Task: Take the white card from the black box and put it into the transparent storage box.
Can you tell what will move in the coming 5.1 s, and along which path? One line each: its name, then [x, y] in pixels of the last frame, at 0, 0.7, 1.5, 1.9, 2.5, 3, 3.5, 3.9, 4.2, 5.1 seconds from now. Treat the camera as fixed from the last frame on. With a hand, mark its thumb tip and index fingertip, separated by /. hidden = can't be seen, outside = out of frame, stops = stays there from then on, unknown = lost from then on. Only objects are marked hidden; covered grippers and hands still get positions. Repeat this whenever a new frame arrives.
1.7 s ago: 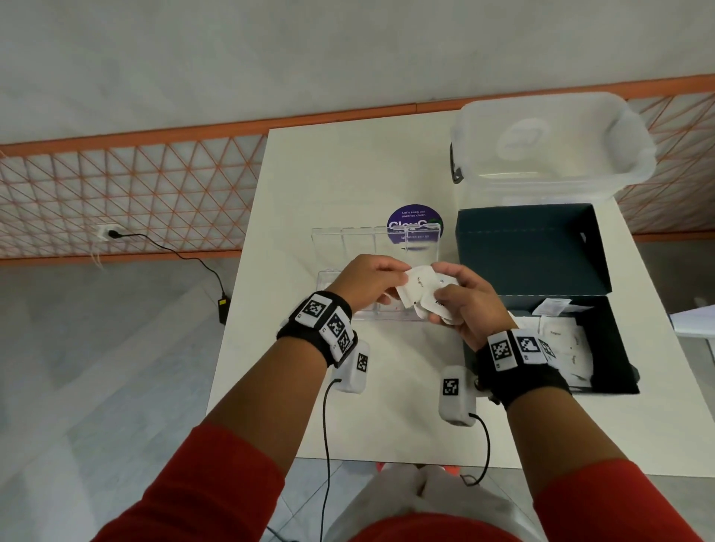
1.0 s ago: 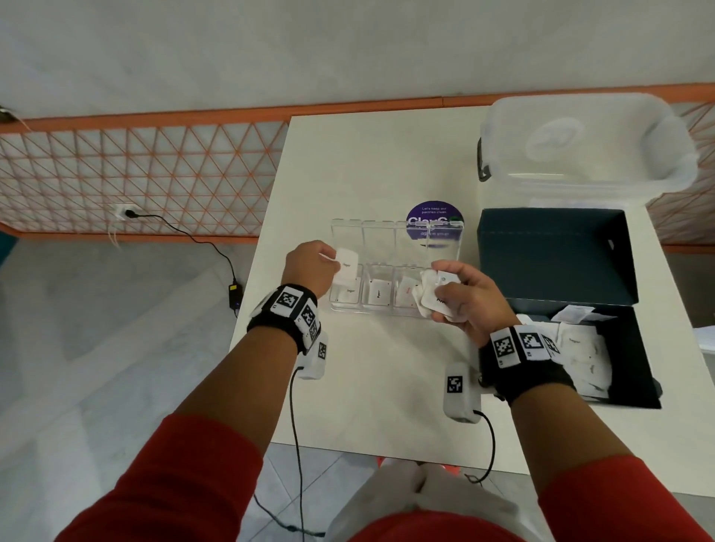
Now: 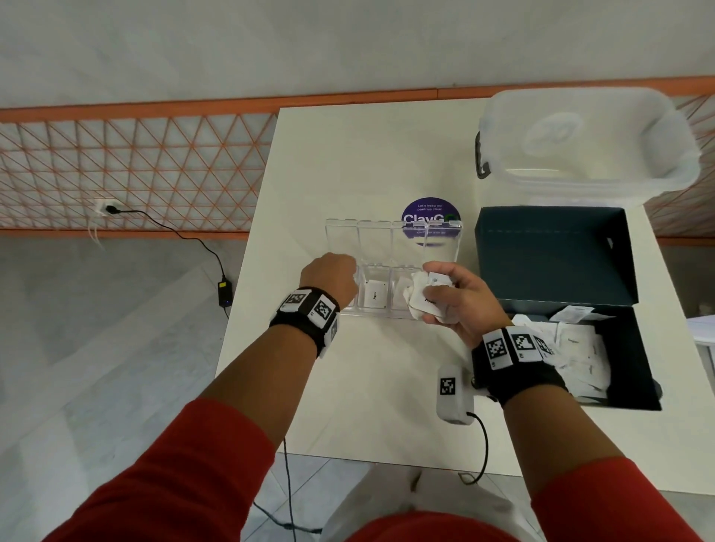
bunch of white packets: [430, 295] [432, 297] [439, 286] [440, 284] [439, 289] [439, 295] [442, 293] [432, 292] [433, 291] [423, 294]
small white packet: hidden [418, 277] [385, 270] [376, 289] hidden hidden [376, 294] stops
white paper packet: hidden hidden hidden hidden hidden [432, 284] [401, 262] [343, 279] [342, 286] hidden
white and green Stevia packet: hidden hidden hidden hidden hidden hidden [445, 273] [434, 272] [435, 271] [421, 279]
left hand: [343, 276]/[350, 274] [413, 274]/[415, 265] [372, 260]/[389, 258] [366, 275]/[372, 273] [378, 291]/[376, 298] [428, 271]/[425, 271] [382, 244]/[391, 237] [329, 259]/[340, 257] [331, 265]/[342, 265] [405, 257]/[399, 265]
right hand: [422, 293]/[421, 272] [431, 290]/[431, 272] [432, 277]/[438, 262] [432, 277]/[437, 261] [445, 290]/[434, 263] [449, 298]/[440, 269] [449, 288]/[443, 272] [438, 286]/[434, 271] [440, 289]/[434, 270] [429, 293]/[424, 273]

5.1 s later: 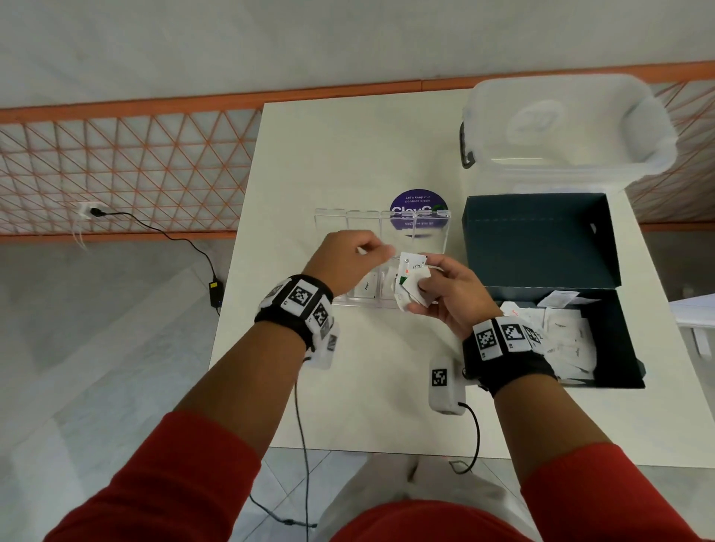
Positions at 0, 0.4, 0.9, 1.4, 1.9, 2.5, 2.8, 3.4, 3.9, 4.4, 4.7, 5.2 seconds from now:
bunch of white packets: [412, 284] [430, 287] [455, 289] [470, 290] [465, 287] [438, 282] [432, 286] [427, 281] [422, 278] [425, 276] [426, 276] [424, 281]
white and green Stevia packet: [409, 269] [408, 260] [414, 251] [431, 284] hidden hidden hidden hidden hidden hidden hidden hidden
small white packet: hidden hidden hidden hidden hidden hidden [429, 269] [399, 261] [368, 273] hidden hidden hidden
white packet with red print: hidden hidden hidden hidden hidden hidden hidden hidden [419, 263] [422, 262] [421, 260] [407, 253]
left hand: [392, 247]/[387, 256] [402, 242]/[402, 238] [401, 236]/[401, 235] [426, 269]/[427, 267] [434, 281]/[437, 282] [440, 273]/[432, 254] [419, 268]/[426, 254] [396, 249]/[399, 240] [353, 273]/[360, 273] [357, 284]/[369, 280] [361, 266]/[365, 273] [411, 257]/[424, 237]
right hand: [418, 283]/[412, 263] [433, 287]/[428, 268] [462, 288]/[456, 270] [477, 292]/[473, 273] [472, 289]/[468, 269] [444, 282]/[443, 266] [434, 287]/[431, 264] [428, 276]/[422, 262] [425, 274]/[419, 259] [427, 273]/[423, 257] [427, 271]/[422, 256] [424, 268]/[419, 259]

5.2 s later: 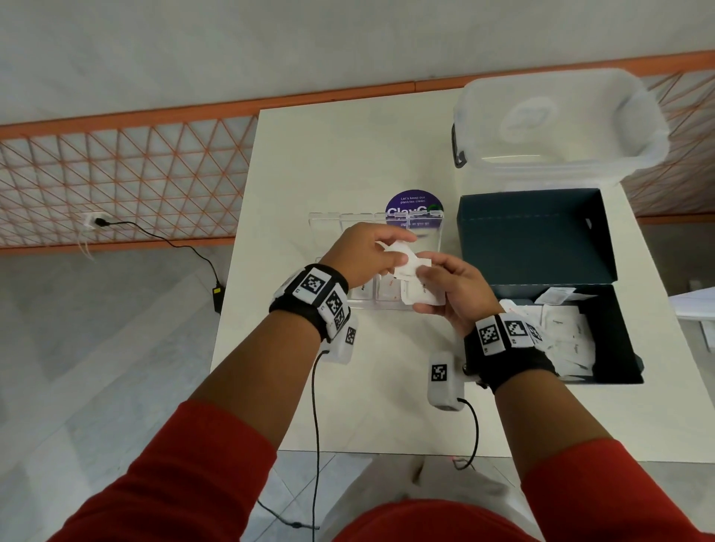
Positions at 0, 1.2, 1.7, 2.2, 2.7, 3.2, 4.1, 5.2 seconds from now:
bunch of white packets: [418, 282] [431, 275] [441, 271] [420, 295] [414, 280] [419, 286] [401, 272] hidden
white packet with red print: [400, 254] [389, 268] [399, 291] [396, 289] [393, 287] stops
small white packet: hidden hidden hidden [415, 261] [382, 267] [359, 285] hidden [361, 284]
white paper packet: hidden hidden hidden hidden hidden hidden [391, 272] [329, 259]
left hand: [404, 257]/[416, 238] [385, 259]/[394, 251] [397, 283]/[403, 280] [419, 263]/[425, 245] [369, 254]/[370, 253] [344, 269]/[348, 279] [386, 272]/[379, 262] [313, 253]/[319, 243]
right hand: [418, 268]/[413, 259] [434, 262]/[439, 258] [446, 264]/[444, 247] [413, 267]/[417, 265] [414, 286]/[411, 260] [424, 288]/[420, 265] [402, 272]/[411, 252] [380, 264]/[384, 252]

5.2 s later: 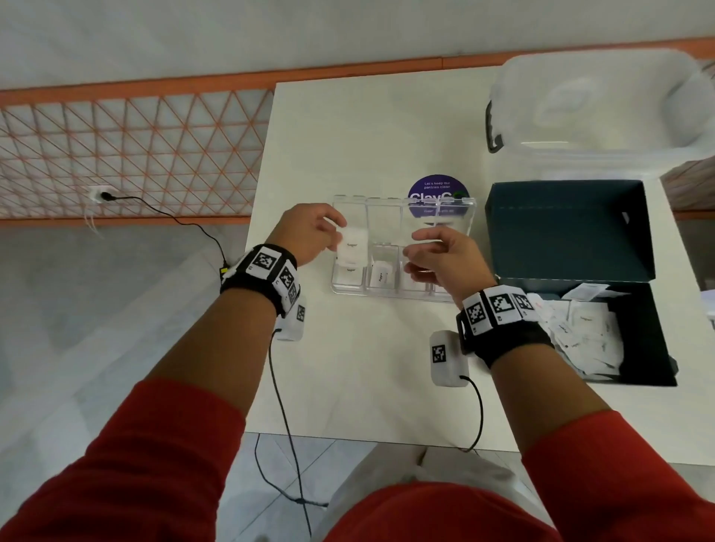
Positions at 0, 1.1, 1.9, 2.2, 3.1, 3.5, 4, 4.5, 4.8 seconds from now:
white paper packet: [353, 245] hidden [350, 265] stops
large bunch of white packets: hidden hidden hidden hidden hidden hidden [528, 320] [562, 304] [522, 270]
left hand: [337, 238]/[344, 228] [376, 248]/[382, 246] [529, 382]/[517, 293] [528, 381]/[517, 295] [529, 383]/[516, 296] [528, 381]/[516, 298] [527, 382]/[516, 299] [590, 351]/[554, 252] [567, 279]/[515, 234]
right hand: [408, 253]/[412, 241] [517, 245]/[517, 239] [525, 336]/[530, 308] [518, 352]/[533, 334] [543, 331]/[534, 317] [514, 341]/[529, 322] [521, 342]/[531, 329] [557, 325]/[556, 320] [509, 298]/[498, 262]

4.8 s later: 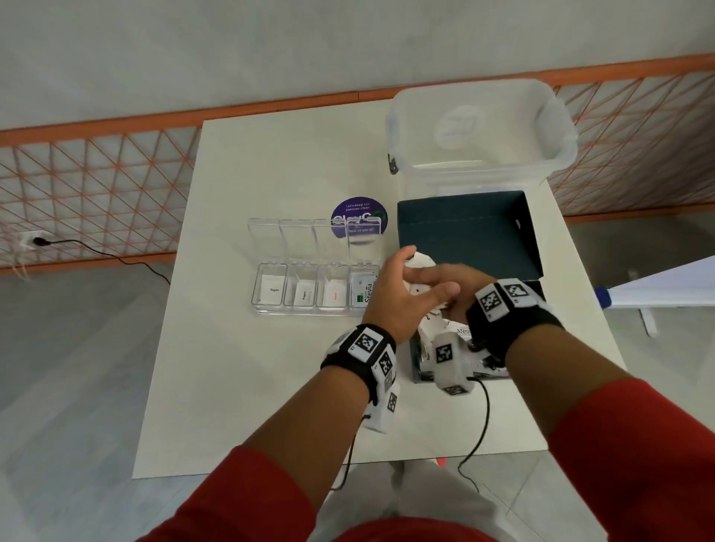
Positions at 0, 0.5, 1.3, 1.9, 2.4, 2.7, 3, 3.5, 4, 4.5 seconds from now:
large bunch of white packets: [422, 279] [405, 291] [369, 286] [377, 292] [375, 285] [361, 256] [352, 265] [337, 280] [326, 275] [336, 279]
left hand: [453, 284]/[413, 247] [375, 237]/[361, 229] [315, 266]/[325, 244] [310, 264]/[316, 255] [337, 269]/[343, 266] [365, 254]/[357, 226] [342, 239]/[346, 234] [329, 235]/[342, 237] [284, 238]/[293, 243] [296, 307]/[282, 303]
right hand: [412, 306]/[408, 273] [387, 267]/[382, 279] [351, 264]/[355, 265] [363, 271]/[364, 272] [362, 263]/[363, 265] [355, 239]/[346, 245] [341, 250]/[335, 252] [325, 252]/[323, 242] [328, 265]/[327, 242] [334, 269]/[328, 253]

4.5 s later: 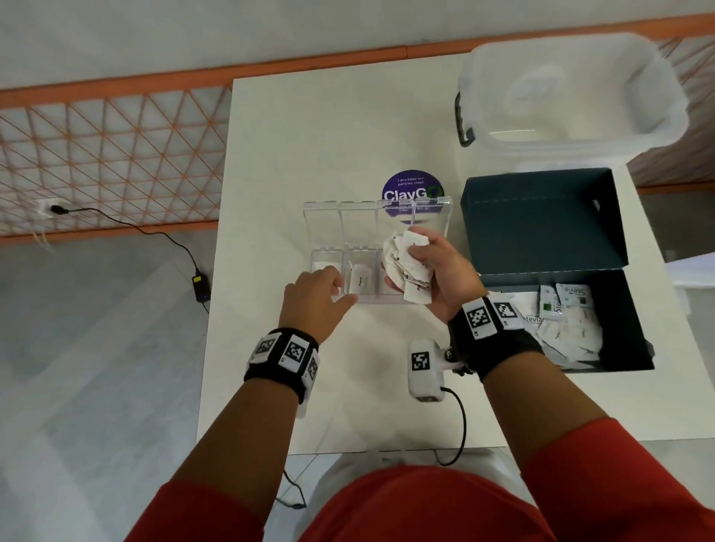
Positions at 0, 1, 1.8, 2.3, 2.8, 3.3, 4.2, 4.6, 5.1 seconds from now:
large bunch of white packets: [408, 265] [404, 275] [433, 267] [415, 273] [425, 273] [443, 269] [427, 277] [434, 284] [441, 279]
small white packet: hidden [377, 258] [365, 279] [364, 281] [364, 284] hidden hidden hidden hidden
small white packet: hidden hidden hidden hidden [391, 249] [365, 271] [366, 281] stops
small white packet: hidden hidden hidden hidden hidden hidden hidden [396, 258] [363, 256]
left hand: [356, 293]/[341, 287] [369, 257]/[374, 234] [359, 265]/[367, 261] [402, 260]/[394, 243] [370, 246]/[374, 236] [352, 255]/[362, 254] [410, 257]/[403, 241] [385, 239]/[391, 241] [356, 238]/[359, 239]
right hand: [407, 255]/[399, 236] [386, 271]/[391, 249] [422, 244]/[421, 236] [409, 259]/[403, 242] [407, 268]/[409, 242] [430, 262]/[430, 238] [409, 275]/[410, 249] [413, 285]/[417, 256] [422, 278]/[428, 250]

